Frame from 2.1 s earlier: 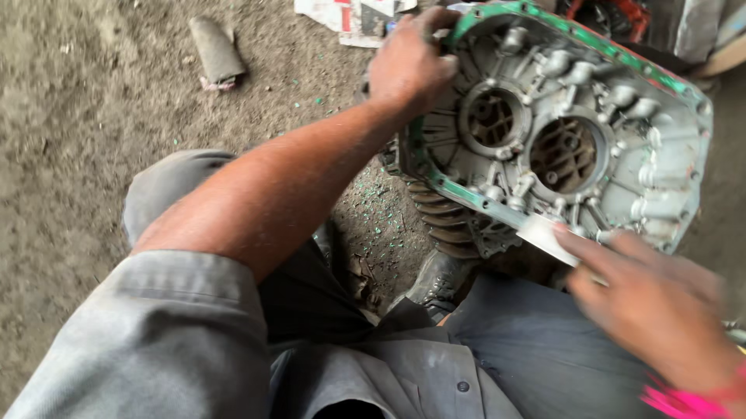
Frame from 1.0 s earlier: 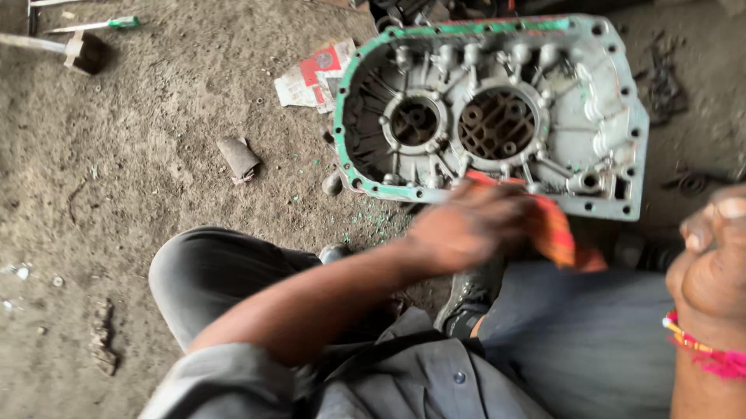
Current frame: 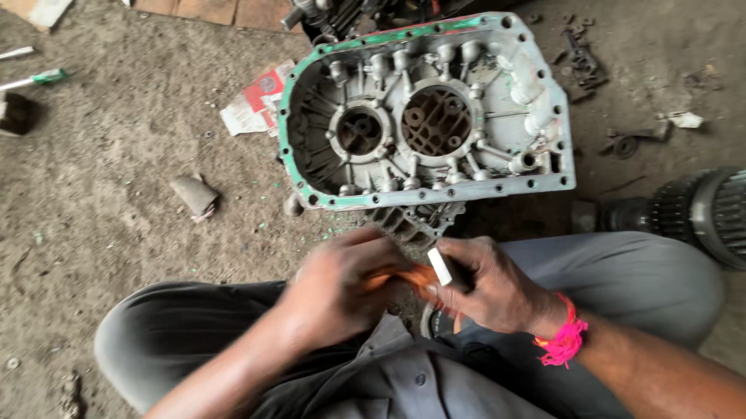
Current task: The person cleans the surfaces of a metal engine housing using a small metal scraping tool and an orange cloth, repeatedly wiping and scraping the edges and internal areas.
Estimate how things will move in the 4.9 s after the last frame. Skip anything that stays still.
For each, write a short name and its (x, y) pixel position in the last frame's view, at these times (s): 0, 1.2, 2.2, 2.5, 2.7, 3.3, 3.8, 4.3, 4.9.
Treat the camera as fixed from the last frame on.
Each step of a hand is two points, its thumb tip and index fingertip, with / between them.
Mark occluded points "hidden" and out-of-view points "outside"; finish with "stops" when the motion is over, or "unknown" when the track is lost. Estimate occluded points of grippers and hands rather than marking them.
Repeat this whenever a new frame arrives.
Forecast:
flat metal scraping tool: (448, 269) (523, 223) (544, 225) (514, 237) (524, 227) (492, 242) (458, 267) (447, 232) (413, 237)
orange cloth: (402, 282) (426, 261) (331, 223) (287, 197) (301, 198) (302, 202) (312, 189) (294, 167) (295, 163)
left hand: (401, 290)/(410, 269) (417, 305)/(423, 277) (312, 202)/(316, 193) (291, 163)/(291, 159) (308, 160)/(302, 162) (301, 158)/(295, 164) (313, 140)/(301, 140) (328, 131)/(310, 107) (328, 128)/(312, 100)
right hand: (426, 288)/(423, 270) (491, 245)/(481, 208) (559, 219)/(518, 179) (520, 235)/(483, 195) (529, 225)/(500, 191) (491, 245)/(466, 204) (478, 298)/(449, 253) (450, 283)/(439, 228) (427, 258)/(410, 206)

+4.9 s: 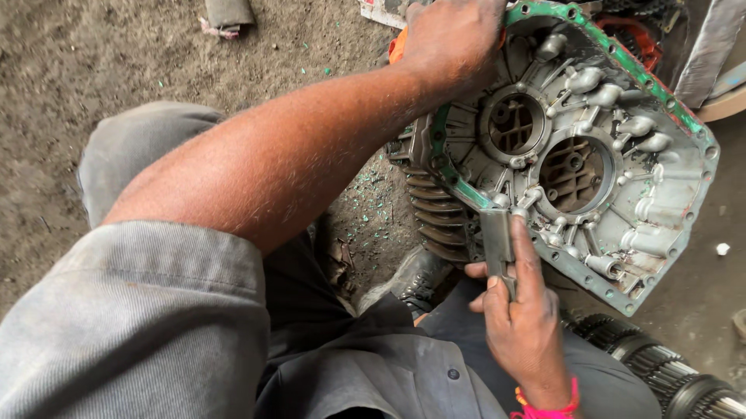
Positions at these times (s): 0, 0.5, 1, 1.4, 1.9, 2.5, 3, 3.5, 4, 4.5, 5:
flat metal scraping tool: (499, 250) (525, 225) (507, 226) (518, 216) (506, 228) (534, 225) (510, 228) (494, 217) (514, 210) (510, 209) (477, 201)
orange cloth: (399, 48) (397, 49) (396, 51) (398, 54) (391, 55) (402, 50) (394, 54) (395, 53) (397, 55) (498, 22) (495, 25)
right hand: (497, 280)/(525, 222) (539, 256)/(544, 216) (528, 254)/(526, 222) (533, 248)/(537, 215) (532, 256)/(531, 222) (539, 259)/(543, 223) (533, 259)/(537, 224) (522, 250)/(525, 216) (520, 244)/(526, 208) (527, 247)/(535, 209) (508, 239)/(512, 201)

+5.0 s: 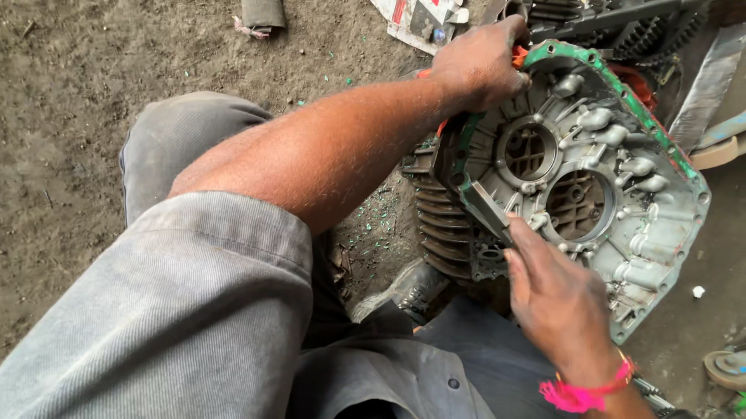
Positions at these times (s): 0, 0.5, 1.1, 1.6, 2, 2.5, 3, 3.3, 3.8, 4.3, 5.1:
flat metal scraping tool: (491, 214) (518, 211) (494, 220) (511, 228) (511, 226) (499, 217) (538, 234) (527, 239) (515, 237) (529, 233) (531, 240)
right hand: (516, 253)/(524, 218) (523, 246)/(533, 210) (510, 259)/(518, 226) (518, 262)/(525, 227) (526, 264)/(536, 230) (520, 254)/(528, 222) (548, 270)/(563, 234) (547, 278)/(556, 244) (537, 274)/(546, 241) (539, 270)/(551, 239) (544, 282)/(551, 243)

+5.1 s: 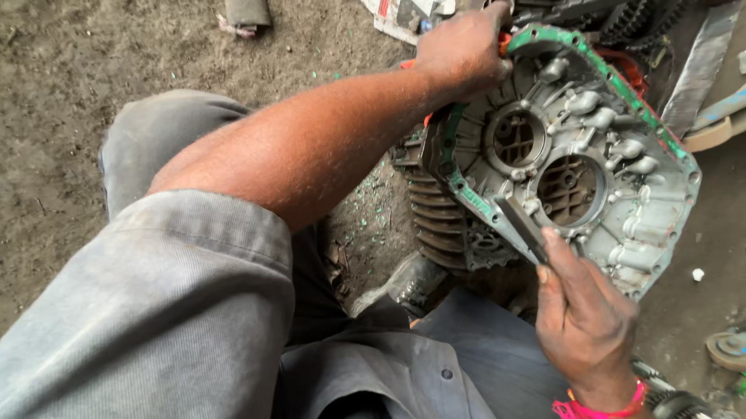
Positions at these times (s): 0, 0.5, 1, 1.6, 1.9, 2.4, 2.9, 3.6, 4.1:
flat metal scraping tool: (525, 230) (518, 234) (502, 224) (501, 229) (544, 253) (514, 240) (539, 241) (509, 240) (520, 241)
orange cloth: (504, 42) (510, 51) (510, 45) (510, 53) (414, 67) stops
right hand: (539, 272)/(545, 233) (535, 262)/(542, 230) (527, 262)/(530, 228) (528, 264)/(530, 236) (561, 288)/(563, 248) (532, 277)/(539, 228) (539, 277)/(547, 239) (529, 283)/(524, 239) (527, 296)/(521, 236)

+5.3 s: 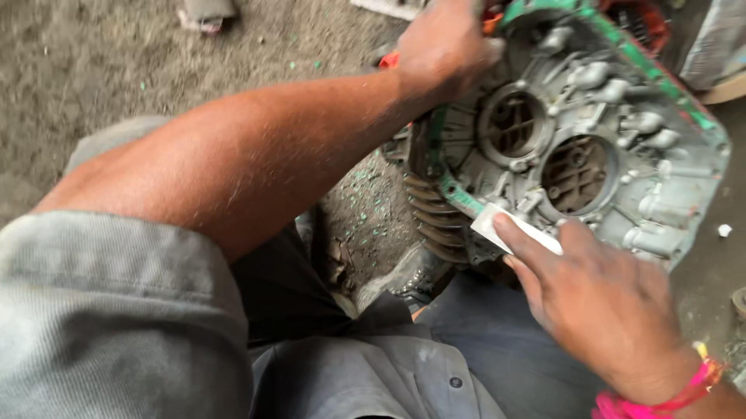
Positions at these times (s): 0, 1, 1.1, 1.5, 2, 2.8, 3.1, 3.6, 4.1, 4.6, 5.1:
flat metal scraping tool: (513, 232) (522, 242) (487, 204) (473, 196) (493, 191) (505, 222) (471, 175) (493, 227) (469, 266) (475, 201) (498, 226)
left hand: (488, 50)/(497, 2) (480, 47)/(486, 3) (482, 45)/outside (480, 47)/outside (482, 47)/outside (476, 43)/outside (475, 47)/outside (471, 46)/outside (477, 53)/outside stops
right hand: (527, 277)/(510, 230) (517, 266)/(498, 216) (499, 241)/(479, 195) (491, 238)/(474, 191) (502, 223)/(484, 181) (509, 247)/(494, 200) (474, 203)/(460, 161) (492, 250)/(478, 199) (473, 290)/(452, 240) (485, 235)/(470, 188) (495, 249)/(474, 197)

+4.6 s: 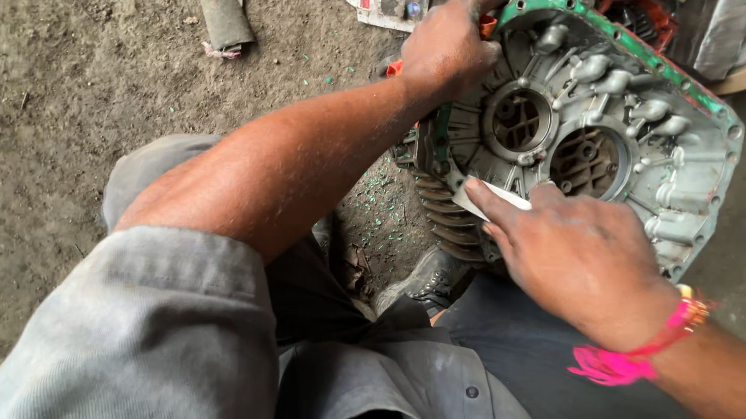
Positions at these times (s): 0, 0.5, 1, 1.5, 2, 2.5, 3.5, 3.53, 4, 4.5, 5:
flat metal scraping tool: (490, 201) (514, 226) (494, 198) (465, 167) (473, 189) (472, 249) (470, 177) (469, 184) (463, 181) (465, 188) (471, 185)
right hand: (501, 235)/(484, 189) (512, 249)/(488, 198) (497, 223)/(474, 177) (463, 193)/(455, 164) (470, 217)/(453, 174) (484, 292)/(469, 226) (478, 219)/(455, 168) (478, 221)/(454, 169) (472, 215)/(446, 166) (478, 222)/(444, 175) (490, 229)/(460, 179)

